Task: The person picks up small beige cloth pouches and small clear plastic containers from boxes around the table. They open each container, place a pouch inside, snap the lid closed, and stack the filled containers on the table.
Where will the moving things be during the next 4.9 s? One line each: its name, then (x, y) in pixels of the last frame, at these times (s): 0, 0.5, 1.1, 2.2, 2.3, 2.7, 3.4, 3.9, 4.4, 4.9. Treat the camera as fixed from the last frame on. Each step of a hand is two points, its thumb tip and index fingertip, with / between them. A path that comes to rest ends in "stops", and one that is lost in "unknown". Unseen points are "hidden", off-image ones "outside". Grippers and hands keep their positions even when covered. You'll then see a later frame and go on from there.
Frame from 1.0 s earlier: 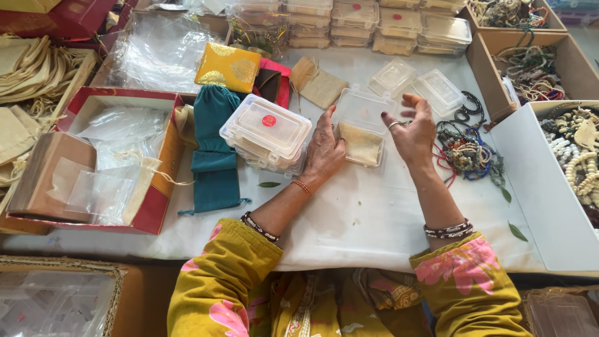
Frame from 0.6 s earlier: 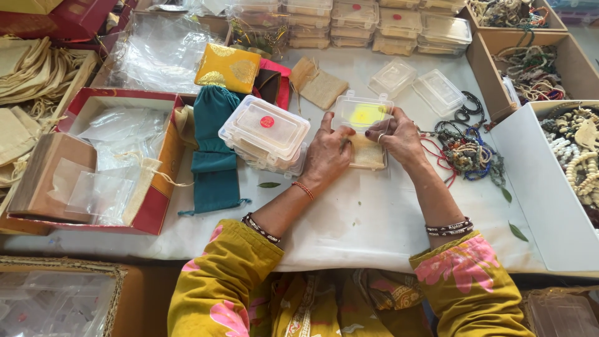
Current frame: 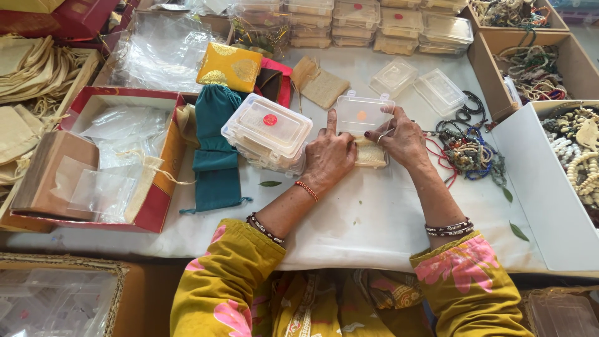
clear plastic container with red sticker: (363, 134) (368, 131) (362, 130) (370, 134) (375, 118) (398, 116) (404, 121) stops
folded beige cloth pouch: (369, 153) (366, 146) (361, 136) (369, 140) (372, 122) hidden hidden hidden hidden hidden
beige drawstring cloth pouch: (320, 83) (320, 83) (320, 83) (320, 83) (320, 83) (320, 83) (320, 83) (319, 101) (339, 125) (363, 133)
left hand: (353, 146)/(349, 141) (350, 140)/(328, 104) (326, 118)/(334, 110) (356, 126)/(357, 112) (357, 129)/(352, 104) (368, 157)/(371, 146) (376, 175)/(381, 163) (376, 166)/(377, 160) (356, 125)/(344, 127) (352, 127)/(363, 119)
right hand: (366, 137)/(385, 111) (392, 132)/(383, 119) (389, 137)/(372, 114) (381, 131)/(376, 114) (385, 135)/(384, 106) (409, 123)/(406, 108) (336, 117)/(334, 93) (344, 110)/(344, 105) (372, 150)/(362, 136) (393, 120)/(383, 113)

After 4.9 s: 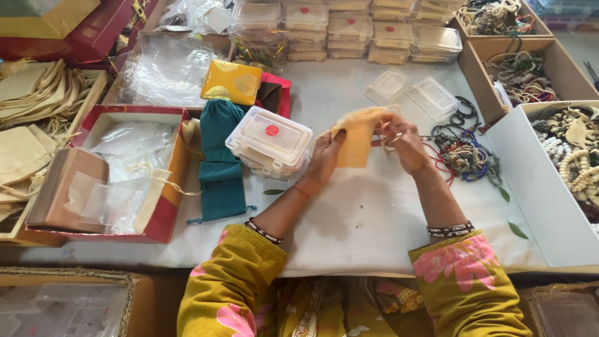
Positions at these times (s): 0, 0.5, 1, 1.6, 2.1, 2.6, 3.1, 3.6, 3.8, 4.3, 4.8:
beige drawstring cloth pouch: (356, 137) (360, 133) (358, 135) (365, 138) (366, 138) (369, 138) (377, 138) (367, 144) (365, 143) (358, 140) (357, 140)
left hand: (346, 132)/(357, 124) (346, 134)/(351, 123) (343, 129)/(349, 122) (345, 130)/(341, 104) (351, 137)/(350, 108) (341, 136)/(351, 114) (350, 138)/(350, 118) (353, 142)/(353, 131) (344, 142)/(352, 126) (343, 131)/(349, 125) (343, 130)/(350, 125)
right hand: (385, 124)/(375, 117) (376, 137)/(371, 116) (373, 131)/(368, 122) (377, 122)/(373, 117) (378, 125)/(373, 122) (382, 121)/(375, 115) (391, 123)/(383, 113) (376, 130)/(368, 122) (374, 128)/(370, 122) (377, 128)/(384, 120) (390, 115)/(388, 110)

